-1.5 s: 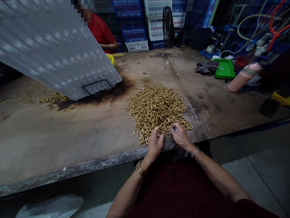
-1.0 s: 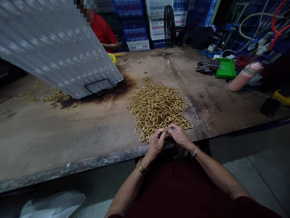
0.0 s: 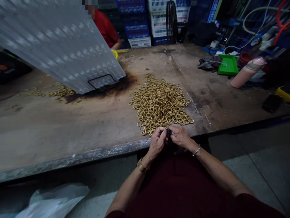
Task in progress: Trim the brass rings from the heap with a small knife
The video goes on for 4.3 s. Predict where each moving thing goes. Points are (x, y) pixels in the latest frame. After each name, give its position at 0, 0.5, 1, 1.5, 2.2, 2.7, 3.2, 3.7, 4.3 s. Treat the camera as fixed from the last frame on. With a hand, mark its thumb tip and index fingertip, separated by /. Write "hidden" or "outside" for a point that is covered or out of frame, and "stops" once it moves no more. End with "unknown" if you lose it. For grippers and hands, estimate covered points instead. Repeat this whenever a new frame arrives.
small knife: (170, 132) (177, 125) (171, 125) (175, 127) (174, 131) (175, 130) (170, 135) (170, 135) (170, 128)
brass ring: (165, 131) (164, 134) (159, 140) hidden hidden hidden hidden hidden hidden
brass ring: hidden hidden hidden (169, 133) (167, 133) (168, 135) (165, 134) (164, 135) (157, 135)
left hand: (167, 131)/(166, 133) (164, 133)/(163, 137) (160, 132)/(160, 137) (169, 137)/(171, 133) (167, 135)/(168, 136) (168, 136)/(167, 139) (165, 133)/(165, 137) (166, 136)/(164, 140) (156, 135)/(159, 133)
right hand: (172, 135)/(168, 135) (176, 126)/(175, 126) (171, 127)/(170, 126) (171, 135)/(173, 133) (167, 132)/(170, 135) (168, 131)/(171, 135) (170, 137)/(168, 138) (173, 136)/(170, 134) (168, 130)/(169, 127)

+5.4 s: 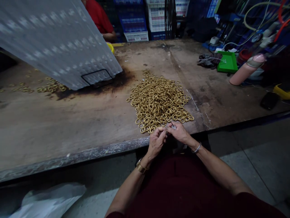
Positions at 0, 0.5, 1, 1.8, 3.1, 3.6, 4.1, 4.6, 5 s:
small knife: (173, 127) (173, 125) (169, 132) (164, 128) (171, 128) (169, 132) (169, 126) (164, 121) (169, 120)
brass ring: (166, 129) (166, 131) (165, 131) (146, 135) hidden hidden hidden hidden hidden
brass ring: hidden hidden hidden hidden (164, 130) (164, 131) (163, 134) (157, 138) (157, 139)
left hand: (167, 131)/(166, 132) (166, 132)/(165, 135) (164, 132)/(163, 133) (147, 131)/(148, 129) (164, 131)/(164, 135) (163, 130)/(163, 134) (162, 134)/(162, 137) (158, 134)/(157, 134) (159, 132)/(158, 133)
right hand: (166, 128)/(169, 131) (166, 128)/(169, 131) (169, 135)/(167, 136) (163, 130)/(163, 126) (165, 128)/(167, 131) (168, 133)/(166, 135) (171, 128)/(167, 126) (163, 123)/(164, 121) (167, 120)/(166, 122)

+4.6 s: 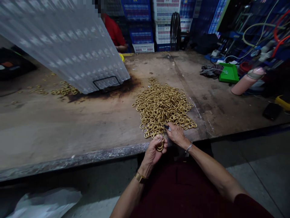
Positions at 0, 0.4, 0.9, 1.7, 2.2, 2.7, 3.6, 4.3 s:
small knife: (168, 127) (173, 126) (177, 128) (176, 133) (176, 134) (170, 142) (169, 126) (175, 132)
brass ring: hidden hidden (170, 135) (170, 136) (169, 138) (167, 142) (162, 153) hidden
left hand: (162, 139)/(161, 139) (163, 138)/(162, 138) (168, 136)/(170, 132) (171, 136)/(170, 140) (169, 139)/(167, 141) (168, 139)/(166, 142) (164, 148)/(165, 146) (171, 135)/(171, 135)
right hand: (167, 129)/(167, 127) (171, 126)/(170, 127) (171, 134)/(170, 130) (169, 134)/(172, 137) (171, 134)/(170, 136) (171, 144)/(168, 144) (171, 128)/(172, 127) (172, 133)/(172, 132)

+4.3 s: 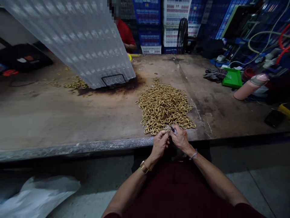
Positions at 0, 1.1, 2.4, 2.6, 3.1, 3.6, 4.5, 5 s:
small knife: (174, 130) (171, 136) (177, 125) (176, 127) (177, 127) (178, 126) (173, 131) (176, 128)
left hand: (170, 133)/(170, 133) (169, 132)/(169, 137) (169, 127)/(168, 126) (170, 125)/(170, 123) (172, 126)/(171, 128) (173, 128)/(173, 129) (172, 128)/(170, 131) (167, 129)/(166, 132)
right hand: (171, 131)/(171, 130) (172, 138)/(169, 137) (175, 124)/(172, 122) (173, 128)/(170, 125) (174, 127)/(171, 125) (173, 125)/(173, 129) (175, 133)/(172, 133) (172, 127)/(172, 130)

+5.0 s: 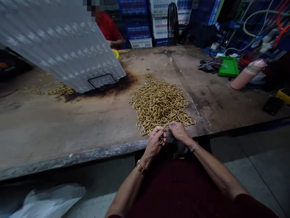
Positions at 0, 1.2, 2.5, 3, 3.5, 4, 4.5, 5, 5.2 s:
small knife: (174, 126) (174, 125) (174, 126) (171, 133) (170, 131) (172, 123) (172, 124) (178, 122) (175, 126)
brass ring: hidden (165, 131) (167, 133) (166, 131) (166, 136) (160, 138) (161, 141) hidden hidden
left hand: (164, 130)/(163, 132) (165, 130)/(164, 132) (166, 131)/(165, 134) (164, 131)/(163, 133) (164, 134)/(162, 137) (161, 135)/(159, 135) (162, 134)/(162, 134) (166, 129)/(164, 127) (165, 129)/(165, 128)
right hand: (170, 125)/(170, 129) (166, 127)/(169, 130) (167, 129)/(168, 131) (169, 133)/(167, 135) (172, 133)/(168, 132) (172, 126)/(171, 122) (174, 126)/(172, 123) (170, 126)/(171, 126) (168, 129)/(169, 129)

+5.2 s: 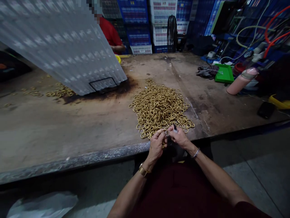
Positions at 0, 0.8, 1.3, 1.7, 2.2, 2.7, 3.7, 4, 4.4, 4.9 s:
small knife: (175, 128) (174, 130) (175, 131) (170, 136) (175, 129) (172, 130) (174, 130) (174, 130) (175, 131) (172, 137)
left hand: (166, 132)/(165, 130) (168, 134)/(168, 137) (166, 134)/(165, 136) (166, 136)/(166, 138) (176, 155)/(173, 160) (177, 154)/(178, 153) (168, 136)/(170, 134) (169, 135)/(168, 135) (170, 136)/(169, 138) (168, 135)/(167, 136)
right hand: (168, 132)/(169, 132) (168, 130)/(170, 134) (170, 130)/(169, 133) (172, 138)/(168, 136) (173, 130)/(173, 128) (175, 132)/(173, 130) (168, 132)/(170, 136) (168, 132)/(171, 136) (169, 132)/(171, 136) (172, 139)/(170, 141)

